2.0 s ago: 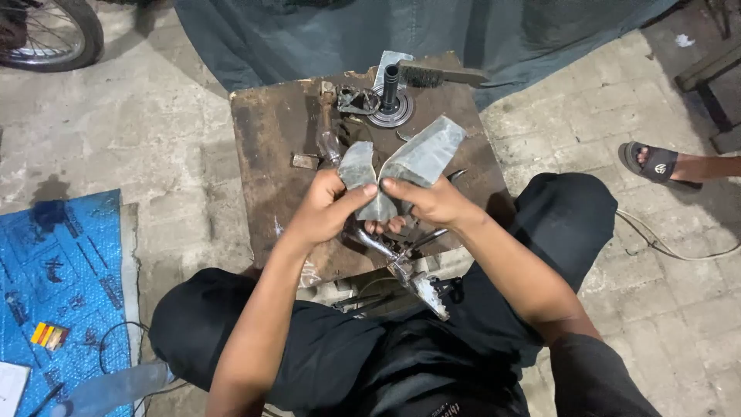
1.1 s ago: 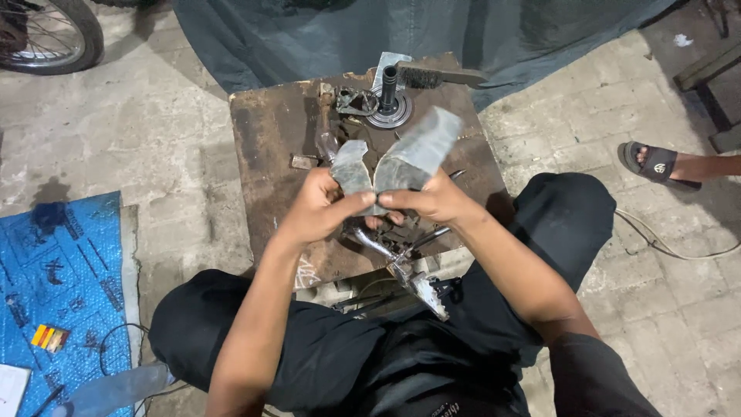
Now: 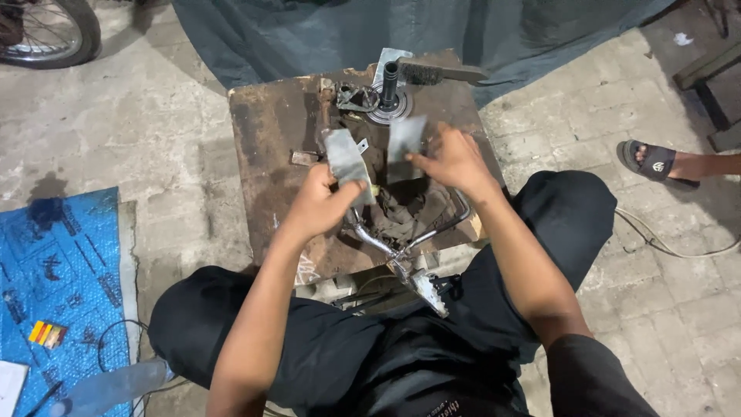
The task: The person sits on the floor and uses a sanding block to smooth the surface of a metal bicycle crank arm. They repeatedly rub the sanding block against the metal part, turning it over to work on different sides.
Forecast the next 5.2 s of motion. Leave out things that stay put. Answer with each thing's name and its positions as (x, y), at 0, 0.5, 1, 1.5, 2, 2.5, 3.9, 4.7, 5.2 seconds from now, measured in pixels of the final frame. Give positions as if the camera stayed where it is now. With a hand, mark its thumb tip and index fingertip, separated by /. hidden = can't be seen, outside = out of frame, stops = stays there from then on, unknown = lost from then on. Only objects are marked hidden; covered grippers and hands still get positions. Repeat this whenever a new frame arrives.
small grey and tan sandpaper piece: (347, 164) (391, 182) (393, 153) (395, 129) (395, 114) (393, 120) (399, 117) (398, 130) (396, 140)
left hand: (364, 188)/(359, 199) (374, 213)/(384, 216) (385, 165)/(390, 164) (389, 136)/(385, 135) (394, 124)/(393, 120) (388, 129)/(389, 127) (398, 127)/(398, 114) (397, 146)/(393, 117) (387, 157)/(389, 118)
right hand: (412, 162)/(432, 146) (378, 205)/(369, 173) (396, 159)/(397, 147) (393, 130)/(395, 126) (397, 103)/(401, 115) (398, 114)/(401, 126) (394, 126)/(403, 127) (390, 138)/(400, 120) (392, 139)/(397, 123)

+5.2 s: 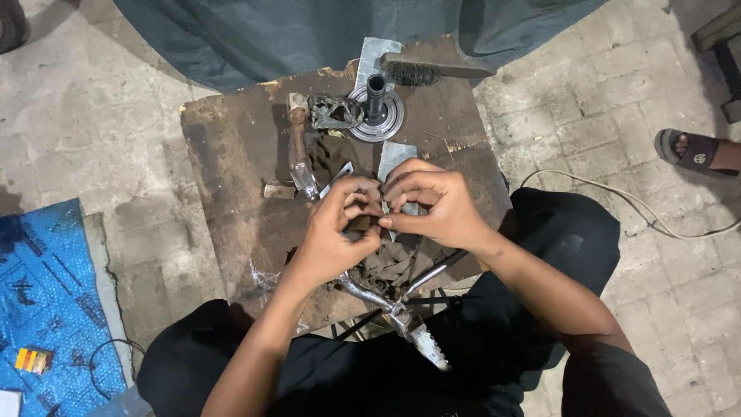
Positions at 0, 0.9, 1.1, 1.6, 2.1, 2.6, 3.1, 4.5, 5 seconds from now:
small grey and tan sandpaper piece: (387, 217) (380, 231) (386, 239) (384, 240) (382, 233) (272, 205) (338, 202) (382, 201) (380, 214)
tan-backed sandpaper rectangle: hidden hidden hidden hidden hidden (459, 172) (408, 183) (416, 204) (398, 190)
left hand: (377, 230)/(377, 189) (367, 226)/(377, 218) (373, 231)/(384, 235) (375, 223)/(374, 240) (370, 214)/(368, 233) (255, 185)/(267, 202) (322, 199)/(331, 185) (351, 209)/(366, 205) (373, 216)/(375, 209)
right hand: (381, 219)/(388, 198) (390, 219)/(393, 233) (392, 221)/(401, 235) (388, 223)/(394, 243) (390, 212)/(409, 233) (454, 154)/(451, 177) (416, 173)/(407, 173) (381, 215)/(378, 190) (386, 216)/(370, 212)

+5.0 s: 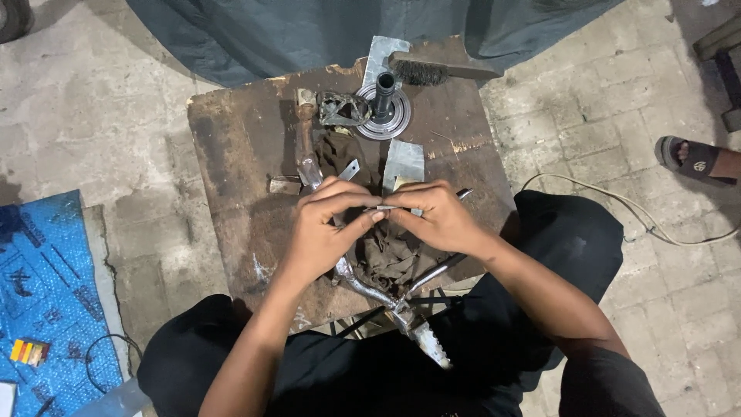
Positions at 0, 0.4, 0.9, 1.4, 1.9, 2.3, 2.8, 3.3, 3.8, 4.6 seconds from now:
small grey and tan sandpaper piece: (383, 208) (382, 213) (378, 204) (364, 207) (369, 245) (367, 262) (368, 255) (378, 220) (378, 216) (375, 209)
left hand: (377, 210)/(379, 203) (372, 204)/(372, 204) (366, 200)/(366, 198) (360, 204)/(357, 206) (337, 193)/(310, 157) (333, 192)/(318, 155) (332, 191)/(318, 153) (375, 218)/(365, 202) (361, 211)/(362, 215) (373, 224)/(368, 207)
right hand: (388, 211)/(373, 206) (384, 209)/(383, 213) (380, 202)/(379, 207) (369, 204)/(365, 195) (376, 255)/(369, 246) (368, 267)/(368, 261) (373, 256)/(371, 252) (383, 208)/(374, 211) (377, 221)/(375, 209) (385, 204)/(381, 203)

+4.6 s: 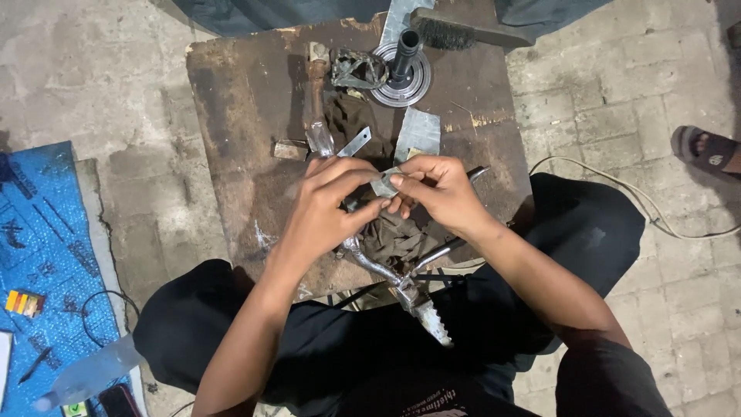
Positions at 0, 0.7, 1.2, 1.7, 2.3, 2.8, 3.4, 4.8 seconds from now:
small grey and tan sandpaper piece: (386, 184) (379, 184) (380, 190) (379, 185) (388, 187) (389, 187) (386, 198) (389, 213)
left hand: (383, 200)/(380, 181) (368, 185)/(376, 164) (372, 188)/(367, 175) (380, 203)/(382, 176) (381, 191)/(388, 185) (381, 202)/(392, 196) (383, 196)/(387, 192) (381, 208)/(381, 214)
right hand: (396, 179)/(392, 178) (389, 183)/(385, 182) (387, 195)/(392, 198) (399, 186)/(393, 190) (398, 189)/(396, 194) (406, 188)/(394, 189) (401, 193)/(395, 197) (396, 208)/(399, 220)

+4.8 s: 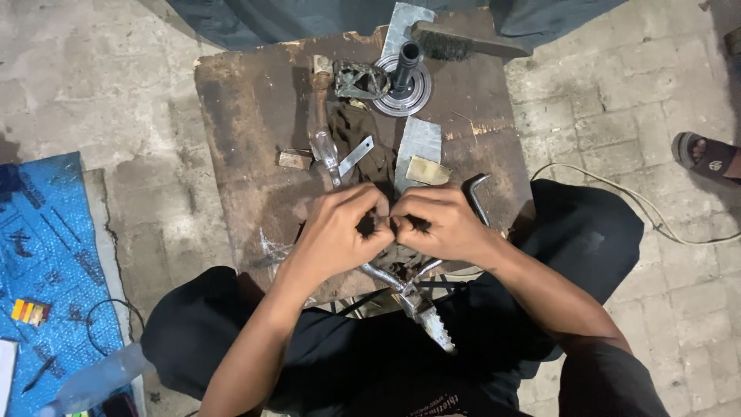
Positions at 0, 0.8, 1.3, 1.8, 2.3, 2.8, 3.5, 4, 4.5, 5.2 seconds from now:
small grey and tan sandpaper piece: (389, 219) (401, 206) (393, 212) (388, 195) (390, 196) (397, 209) (394, 211) (391, 202) (388, 214) (400, 228)
left hand: (382, 215)/(382, 220) (362, 204)/(367, 198) (383, 211)/(384, 219) (372, 193)/(374, 194) (387, 205)/(394, 186) (389, 233)/(392, 203) (392, 236)/(392, 204) (375, 200)/(380, 192) (380, 207)/(389, 206) (390, 206)/(391, 230)
right hand: (397, 214)/(399, 226) (420, 192)/(418, 200) (411, 199)/(410, 207) (406, 208)/(406, 202) (393, 213)/(410, 213) (394, 229)/(414, 218) (403, 222)/(418, 224) (397, 195)/(399, 201) (398, 205)/(401, 218) (399, 204)/(401, 222)

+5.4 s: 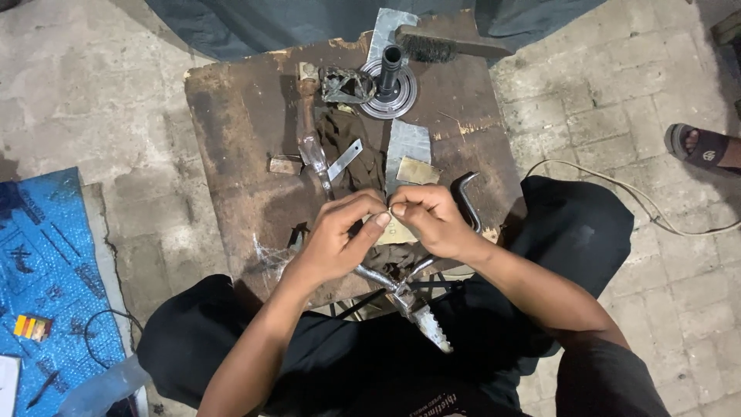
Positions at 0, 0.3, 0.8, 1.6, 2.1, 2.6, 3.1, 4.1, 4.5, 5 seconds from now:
small grey and tan sandpaper piece: (395, 231) (389, 221) (428, 173) (388, 191) (359, 239) (361, 242) (366, 246) (361, 245) stops
small tan-backed sandpaper square: hidden hidden (344, 206) (361, 196) (369, 192) stops
left hand: (386, 211)/(386, 231) (374, 205)/(373, 230) (328, 199)/(343, 210) (332, 170)/(327, 144) (333, 180)/(323, 138) (329, 180)/(323, 137) (329, 182)/(324, 137) (326, 185)/(320, 137) (327, 180)/(320, 134) (326, 178)/(320, 134)
right hand: (394, 204)/(394, 223) (392, 198)/(393, 220) (428, 153)/(421, 167) (392, 177)/(390, 164) (363, 249)/(359, 241) (370, 239)/(361, 245) (375, 248)/(359, 248) (371, 245)/(365, 252) (366, 243)/(367, 253) (372, 240)/(368, 249)

